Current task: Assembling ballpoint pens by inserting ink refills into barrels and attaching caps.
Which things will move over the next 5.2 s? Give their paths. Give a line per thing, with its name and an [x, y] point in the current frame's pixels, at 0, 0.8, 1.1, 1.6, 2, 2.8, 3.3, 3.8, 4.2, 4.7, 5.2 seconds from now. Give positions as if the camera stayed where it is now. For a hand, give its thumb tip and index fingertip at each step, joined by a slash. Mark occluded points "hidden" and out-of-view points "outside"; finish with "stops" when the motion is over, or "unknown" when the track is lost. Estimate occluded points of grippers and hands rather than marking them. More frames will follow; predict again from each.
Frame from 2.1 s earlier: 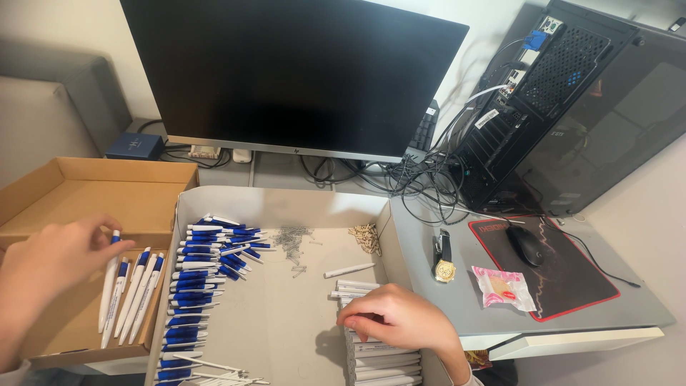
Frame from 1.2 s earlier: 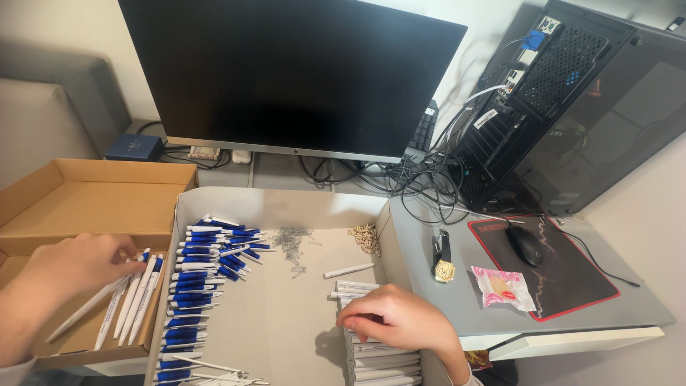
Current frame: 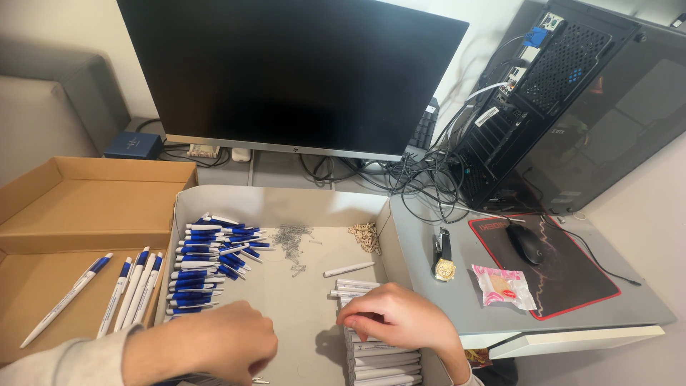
thin white ink refill: hidden hidden hidden [325, 325] [343, 310] stops
left hand: [243, 370]/[243, 373] [248, 369]/[242, 377] [257, 366]/[248, 373] [319, 322]/[316, 329] [326, 296]/[329, 299] [236, 327]/[245, 310] [235, 326]/[238, 327] [231, 320]/[233, 327] [300, 253]/[300, 249] [311, 262]/[305, 253] [303, 247]/[305, 252]
right hand: [347, 320]/[341, 328] [346, 318]/[341, 326] [347, 318]/[341, 327] [345, 327]/[337, 320] [345, 323]/[363, 334] [346, 322]/[352, 332] [346, 321]/[354, 331] [345, 320]/[359, 333] [345, 321]/[357, 333] stops

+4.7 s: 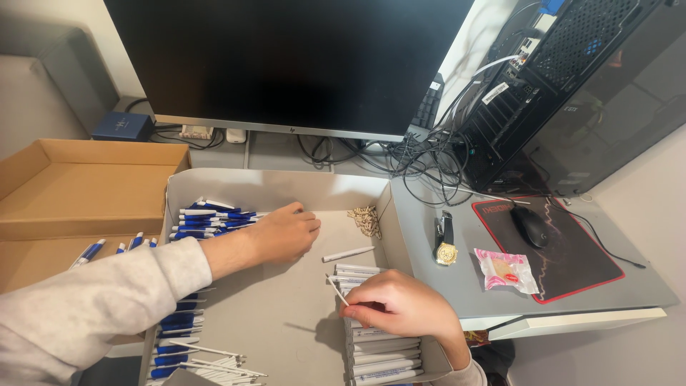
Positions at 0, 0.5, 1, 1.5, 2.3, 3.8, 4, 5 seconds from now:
small metal spring: hidden hidden hidden [321, 276] hidden hidden [328, 305] [324, 303]
left hand: [311, 246]/[304, 237] [301, 231]/[304, 236] [277, 252]/[316, 248] [285, 268]/[306, 276] [287, 283]/[305, 288] [322, 304]/[322, 308] [300, 297]/[305, 295] [227, 322]/[227, 321]

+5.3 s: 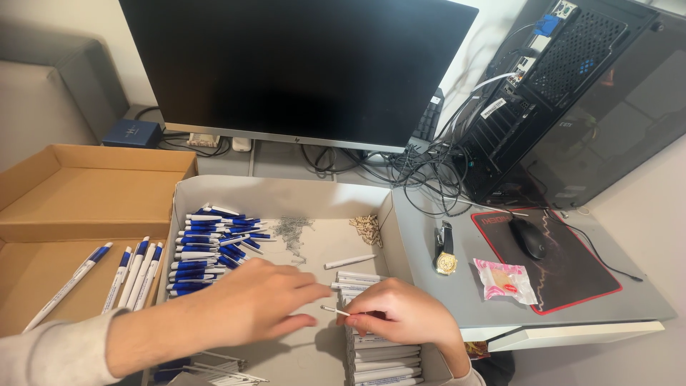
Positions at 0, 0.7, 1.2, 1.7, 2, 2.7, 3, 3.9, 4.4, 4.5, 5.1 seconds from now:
thin white ink refill: [344, 313] [341, 314] [291, 300] [294, 303] [294, 304] [295, 305] [296, 305] [323, 304] [328, 304] [325, 306] hidden
white pen barrel: hidden hidden hidden hidden hidden [359, 297] [362, 298] [361, 305] [361, 308] [360, 307] [345, 310]
left hand: [314, 322]/[322, 301] [338, 322]/[334, 317] [291, 302]/[277, 302] [293, 307]/[277, 305] [294, 306]/[275, 304] [293, 308]/[275, 307] [296, 307]/[277, 307] [315, 306]/[302, 303] [319, 309]/[311, 307] [315, 308]/[304, 310] [313, 308]/[295, 311]
right hand: [346, 319]/[355, 330] [345, 320]/[343, 317] [349, 310]/[342, 306] [353, 309]/[342, 306] [353, 305]/[349, 307] [357, 300]/[353, 301] [353, 295]/[353, 301] [353, 308]/[339, 297] [355, 311]/[342, 300] [355, 308]/[343, 301] [340, 317]/[328, 306]

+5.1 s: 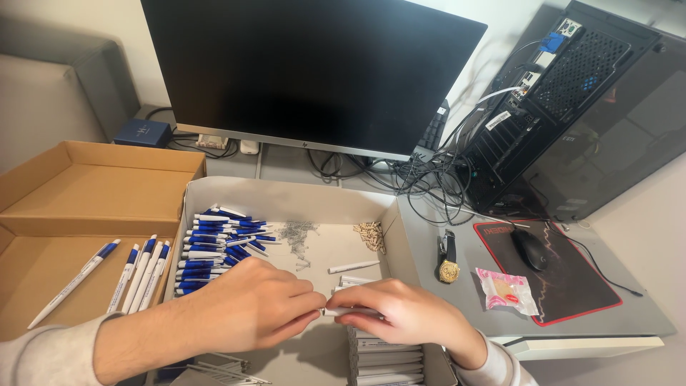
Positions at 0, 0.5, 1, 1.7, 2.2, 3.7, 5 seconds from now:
white pen barrel: [348, 313] [344, 311] [330, 310] [311, 309] [307, 322] stops
left hand: [318, 310]/[300, 312] [319, 313]/[302, 310] [316, 313]/[306, 307] [315, 310]/[297, 307] [310, 312]/[296, 313] [299, 314]/[297, 312] [297, 314]/[294, 312]
right hand: [344, 320]/[332, 309] [336, 315]/[333, 305] [334, 320]/[332, 300] [368, 235]/[378, 241] [388, 236]/[381, 247] [385, 236]/[374, 245] [387, 238]/[378, 250]

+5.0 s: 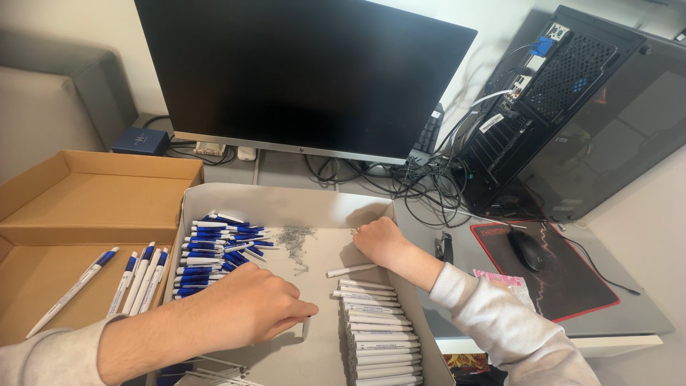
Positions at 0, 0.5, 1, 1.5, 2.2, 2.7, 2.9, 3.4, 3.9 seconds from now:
small gold pen tip: hidden hidden hidden [324, 298] [313, 318] stops
left hand: [297, 319]/[293, 317] [297, 318]/[298, 317] [302, 320]/[301, 319] [312, 323]/[295, 323] [312, 331]/[300, 332] [313, 332]/[297, 330] [313, 332]/[295, 330] [301, 338]/[281, 331] [239, 304]/[232, 302]
right hand: [386, 241]/[377, 253] [386, 241]/[377, 254] [364, 244]/[363, 236] [329, 296]/[325, 297] [328, 329]/[319, 331] [329, 325]/[318, 329] [328, 327]/[317, 329] [321, 324]/[313, 323] [319, 322]/[306, 308]

